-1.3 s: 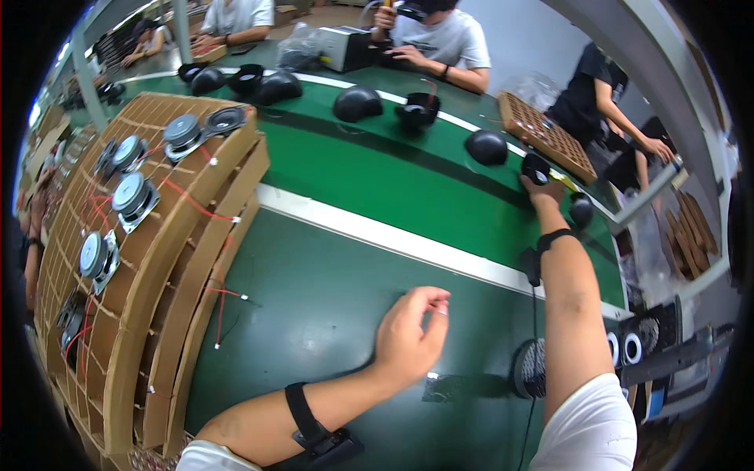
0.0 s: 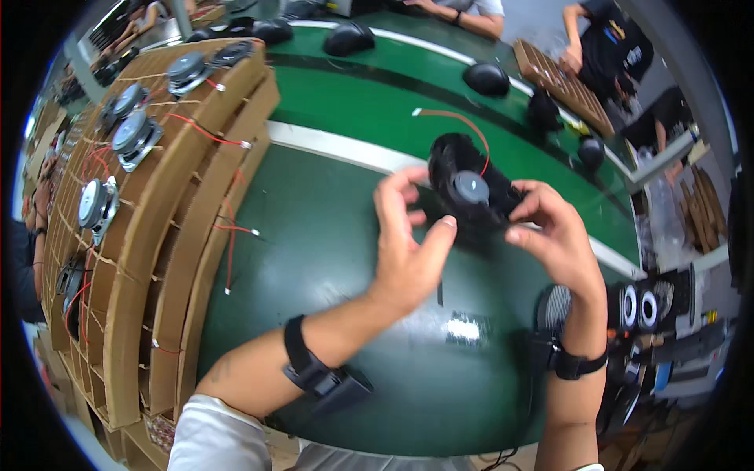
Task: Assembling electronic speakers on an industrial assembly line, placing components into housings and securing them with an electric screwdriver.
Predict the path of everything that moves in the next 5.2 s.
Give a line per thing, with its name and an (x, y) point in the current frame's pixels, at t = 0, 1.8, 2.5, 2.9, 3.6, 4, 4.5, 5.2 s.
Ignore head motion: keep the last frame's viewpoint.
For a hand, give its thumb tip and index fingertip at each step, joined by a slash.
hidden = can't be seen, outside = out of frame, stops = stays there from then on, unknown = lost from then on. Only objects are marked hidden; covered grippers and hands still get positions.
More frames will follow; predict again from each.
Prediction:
black speaker housing with driver: (471, 188) (476, 339) (477, 340) (467, 329) (466, 326) (468, 327) (487, 332) (495, 328)
electric screwdriver: (683, 346) (683, 346) (683, 346) (655, 287) (642, 276) (635, 269) (647, 379) (617, 362)
left hand: (447, 222)/(419, 175) (462, 373)/(488, 338) (446, 376)/(484, 350) (439, 364)/(472, 341) (441, 364)/(465, 339) (443, 363)/(466, 337) (461, 364)/(496, 336) (472, 361)/(505, 337)
right hand: (507, 237)/(518, 220) (487, 369)/(504, 331) (659, 352)/(669, 335) (646, 288)/(650, 262) unknown

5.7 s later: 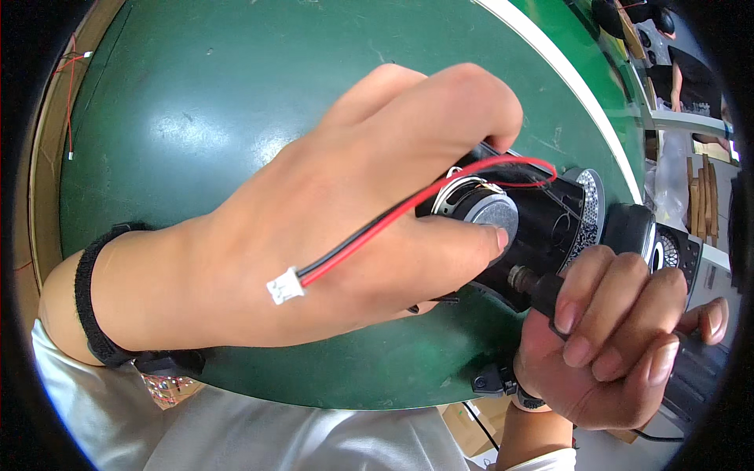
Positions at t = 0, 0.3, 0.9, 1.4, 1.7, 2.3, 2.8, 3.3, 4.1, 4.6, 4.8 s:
black speaker housing with driver: (495, 224) (473, 217) (331, 176) (343, 199) (346, 214) (442, 237) (473, 245) (483, 245) (446, 228) (458, 228) (473, 234)
electric screwdriver: (624, 330) (657, 344) (694, 228) (689, 219) (689, 215) (667, 352) (621, 353) (621, 351) (698, 337) (715, 333) (715, 333)
left hand: (426, 276)/(503, 246) (410, 270)/(490, 238) (405, 350)/(365, 186) (332, 279)/(420, 175) (311, 286)/(424, 188) (377, 245)/(455, 206) (413, 227)/(473, 205) (420, 260)/(470, 213) (380, 274)/(468, 224) (392, 276)/(526, 180) (400, 280)/(532, 125)

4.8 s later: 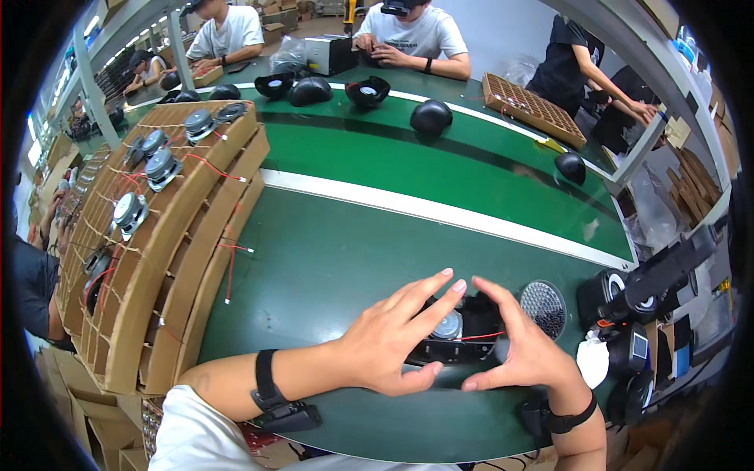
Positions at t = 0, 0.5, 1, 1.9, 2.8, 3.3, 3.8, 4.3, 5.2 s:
black speaker housing with driver: (450, 330) (418, 195) (468, 124) (431, 121) stops
black speaker housing with driver: (368, 92) (368, 92) (368, 92) (343, 92) (332, 132) (326, 93) (313, 91) stops
left hand: (432, 363)/(459, 287) (390, 272)/(372, 229) (421, 289)/(400, 241) (422, 263)/(398, 228) (407, 256)/(393, 227) (414, 266)/(400, 233) (416, 263)/(386, 228) (444, 330)/(445, 314) (449, 377)/(460, 367)
right hand: (465, 385)/(482, 284) (435, 214)/(476, 185) (459, 132)/(515, 132) (329, 111)/(353, 102) (365, 164)/(371, 145) (329, 106)/(343, 97) (375, 127)/(381, 119) (406, 168)/(408, 160) (409, 204)/(404, 203)

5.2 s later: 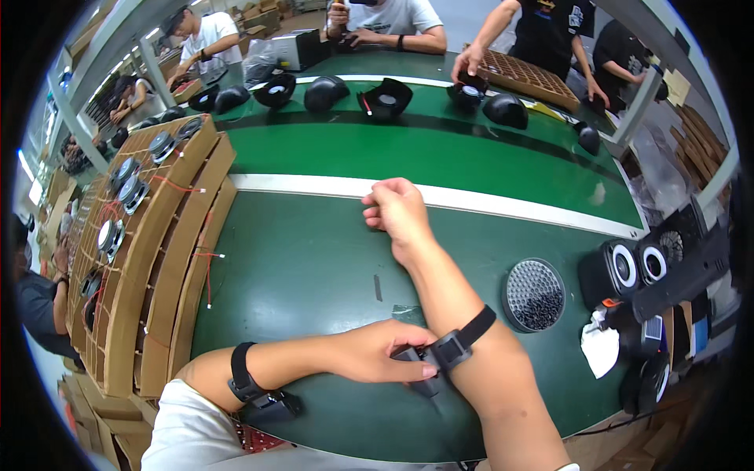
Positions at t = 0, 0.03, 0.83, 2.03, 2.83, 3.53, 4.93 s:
black speaker housing with driver: (468, 92) (468, 92) (464, 88) (438, 325) (433, 336) stops
left hand: (428, 373)/(442, 361) (429, 370)/(444, 357) (393, 284)/(389, 243) (410, 355)/(420, 293) unknown
right hand: (377, 189)/(374, 188) (380, 189)/(376, 188) (455, 98)/(465, 84) (477, 372)/(482, 343) (445, 348)/(437, 309) stops

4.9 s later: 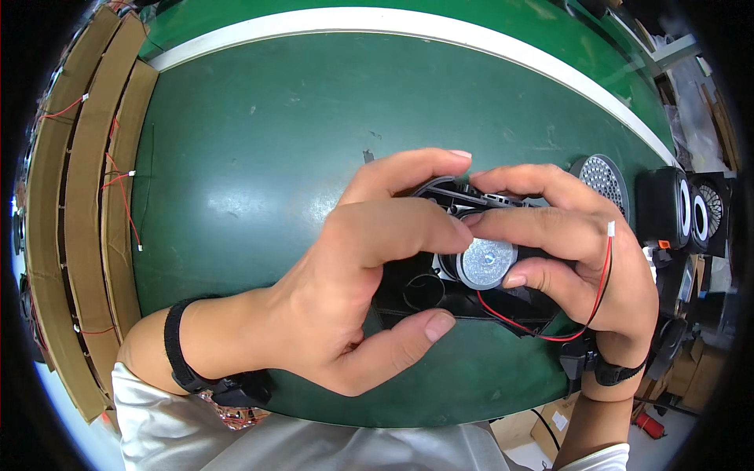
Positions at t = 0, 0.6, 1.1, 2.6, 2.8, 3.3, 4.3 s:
black speaker housing with driver: (471, 259) (467, 253) (466, 256) (448, 242) (442, 240) (436, 243) (466, 249)
electric screwdriver: hidden hidden hidden hidden (718, 221) (697, 212) hidden
left hand: (431, 316)/(450, 227) (431, 323)/(472, 267) (429, 310)/(478, 258) (411, 302)/(452, 250) (402, 300)/(437, 243) (393, 301)/(434, 242) (413, 315)/(475, 257)

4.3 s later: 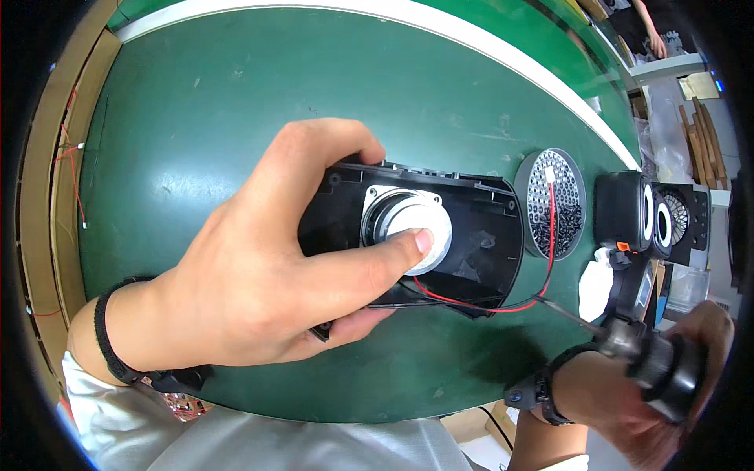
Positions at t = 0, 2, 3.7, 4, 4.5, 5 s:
black speaker housing with driver: (410, 238) (440, 239) (435, 239) (446, 237) (472, 233) (419, 272)
electric screwdriver: hidden (703, 281) hidden (643, 252) (635, 227) (684, 313)
left hand: (352, 306)/(418, 246) (371, 310)/(430, 259) (370, 302)/(432, 249) (381, 300)/(441, 245) (403, 300)/(457, 247) (372, 358)/(396, 270)

